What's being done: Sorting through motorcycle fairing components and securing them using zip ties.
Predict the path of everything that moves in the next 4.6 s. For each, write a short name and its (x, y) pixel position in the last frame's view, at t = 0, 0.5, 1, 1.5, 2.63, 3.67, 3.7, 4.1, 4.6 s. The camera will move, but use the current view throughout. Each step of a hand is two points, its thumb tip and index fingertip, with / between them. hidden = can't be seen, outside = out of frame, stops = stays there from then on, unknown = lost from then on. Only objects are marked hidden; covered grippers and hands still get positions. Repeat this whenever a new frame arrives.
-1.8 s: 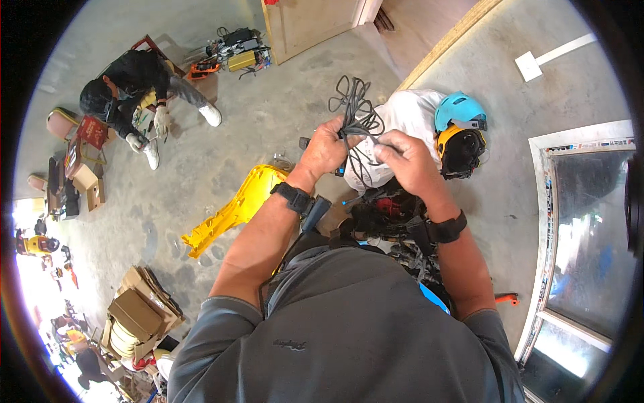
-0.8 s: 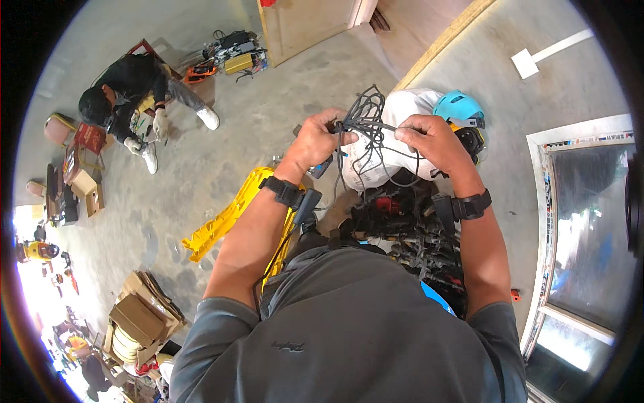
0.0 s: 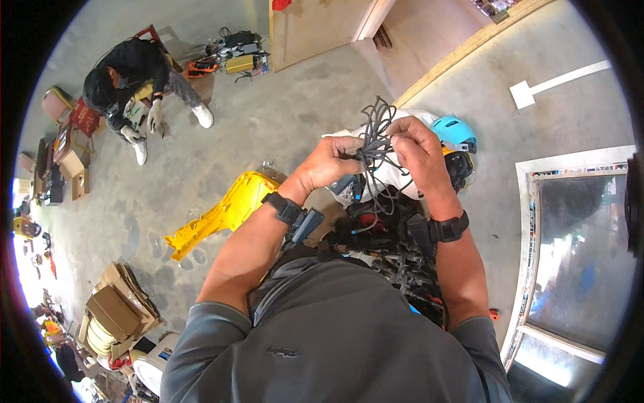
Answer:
black cable bundle with connectors: (372, 149) (360, 145) (349, 140) (343, 140) (320, 129) (328, 128) (328, 129) (345, 138) (352, 132)
left hand: (367, 170)/(373, 152) (370, 166)/(368, 155) (323, 156)/(326, 144) (308, 160)/(305, 149) (314, 119)/(318, 118) (307, 107)/(327, 114) (310, 107)/(329, 115) (330, 116)/(345, 129) (354, 160)/(353, 146)
right hand: (397, 142)/(391, 137) (399, 149)/(395, 142) (451, 145)/(452, 138) (454, 137)/(446, 137) (364, 185)/(368, 161) (366, 171)/(372, 152) (368, 171)/(373, 153) (379, 151)/(378, 150) (384, 145)/(382, 149)

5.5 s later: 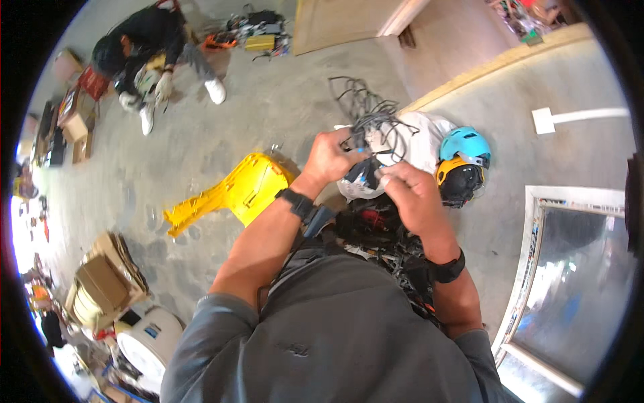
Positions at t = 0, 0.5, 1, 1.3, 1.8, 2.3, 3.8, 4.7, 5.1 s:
black cable bundle with connectors: (368, 131) (350, 173) (368, 239) (386, 249) (421, 245) (422, 223) stops
left hand: (364, 153)/(358, 143) (315, 185)/(315, 173) (221, 219)/(217, 216) (229, 217)/(224, 214) (240, 214)/(234, 209) (223, 254)/(217, 252) (202, 235)/(200, 234) (198, 234)/(196, 234) (196, 235)/(194, 235)
right hand: (386, 177)/(381, 175) (372, 201)/(368, 200) (381, 253)/(377, 253) (395, 262)/(394, 264) (453, 256)/(451, 253) (393, 257)/(389, 256) (379, 277)/(378, 272) stops

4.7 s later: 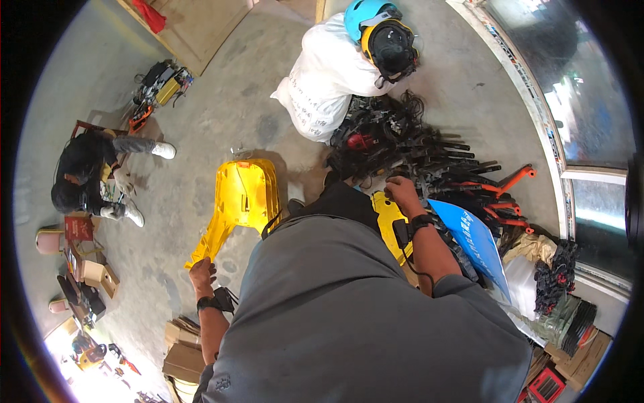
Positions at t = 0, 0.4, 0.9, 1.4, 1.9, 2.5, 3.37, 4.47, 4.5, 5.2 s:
left hand: (207, 257)/(208, 259) (206, 259)/(208, 261) (203, 257)/(205, 258) (199, 255)/(201, 257) (204, 258)/(206, 261) (206, 260)/(208, 262) (207, 265)/(209, 268) (235, 282)/(236, 284) (236, 281)/(238, 284) (272, 304)/(278, 309)
right hand: (387, 185)/(387, 181) (387, 179)/(386, 176) (385, 181)/(385, 177) (386, 189)/(385, 187) (388, 188)/(387, 184) (388, 185)/(387, 181) (387, 179)/(386, 175) (387, 132)/(386, 133) (383, 126)/(382, 126) (181, 61)/(126, 55)

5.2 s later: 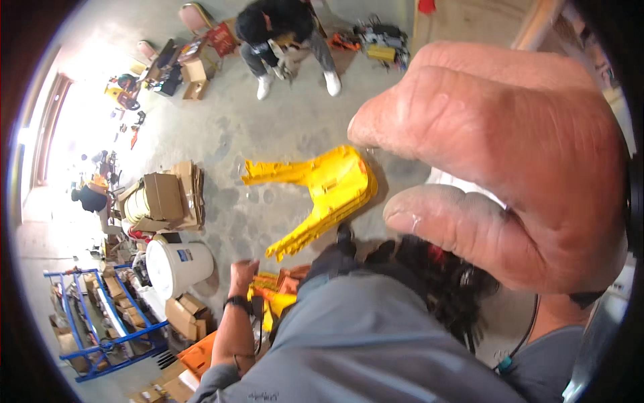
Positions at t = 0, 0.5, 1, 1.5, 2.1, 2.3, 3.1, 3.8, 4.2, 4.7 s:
left hand: (256, 262)/(255, 268) (260, 272)/(262, 275) (258, 274)/(261, 280) (260, 293)/(262, 297) (267, 326)/(271, 330) (268, 327)/(271, 331) (237, 272)/(241, 277) (212, 292)/(218, 296) (134, 353)/(137, 368) (200, 284)/(206, 287)
right hand: (414, 192)/(390, 114) (169, 179)/(145, 143) (321, 168)/(321, 156) (415, 190)/(418, 191) (392, 167)/(394, 168) (391, 169)/(393, 170) (399, 173)/(401, 178) (249, 140)/(254, 142) (218, 151)/(224, 152) (201, 136)/(205, 136)

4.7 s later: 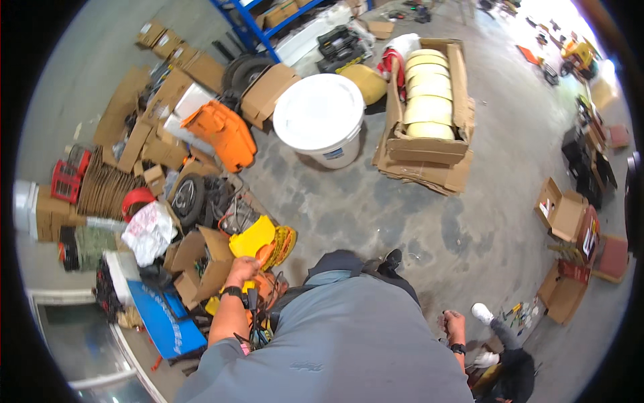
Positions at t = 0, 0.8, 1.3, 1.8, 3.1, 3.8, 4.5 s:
left hand: (258, 262)/(257, 263) (262, 288)/(263, 290) (248, 276)/(250, 278) (243, 278)/(247, 281) (229, 264)/(234, 267) (206, 237)/(209, 240) (233, 203)/(242, 210)
right hand: (446, 311)/(443, 311) (418, 198)/(418, 204) (352, 152)/(355, 157) (299, 119)/(304, 123) (198, 131)/(199, 132) (207, 126)/(210, 124) (204, 127)/(206, 124)

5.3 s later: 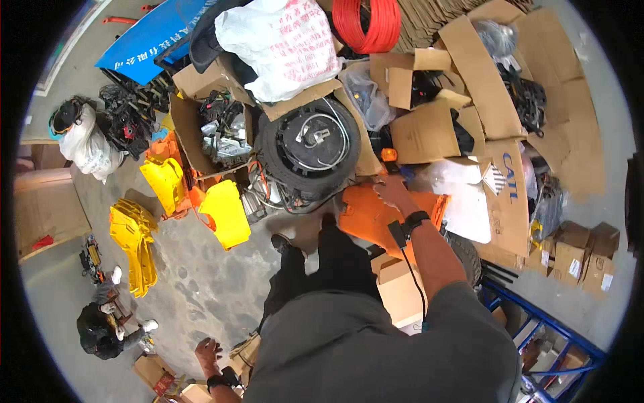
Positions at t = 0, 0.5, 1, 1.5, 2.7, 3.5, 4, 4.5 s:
long white zip tie: (340, 123) (333, 116) (355, 150) (381, 194) (153, 253) (169, 229) (169, 227) (150, 203)
left hand: (212, 341)/(211, 339) (256, 389)/(252, 387) (278, 370)/(273, 373) (261, 358)/(259, 358) (165, 334)/(166, 331) (174, 239)/(179, 239) (180, 229)/(186, 231) (157, 233)/(160, 233)
right hand: (375, 187)/(375, 186) (337, 122)/(342, 121) (355, 117)/(358, 111) (369, 148)/(373, 147) (144, 222)/(147, 222) (170, 204)/(174, 203) (162, 199)/(164, 200) (156, 203)/(157, 204)

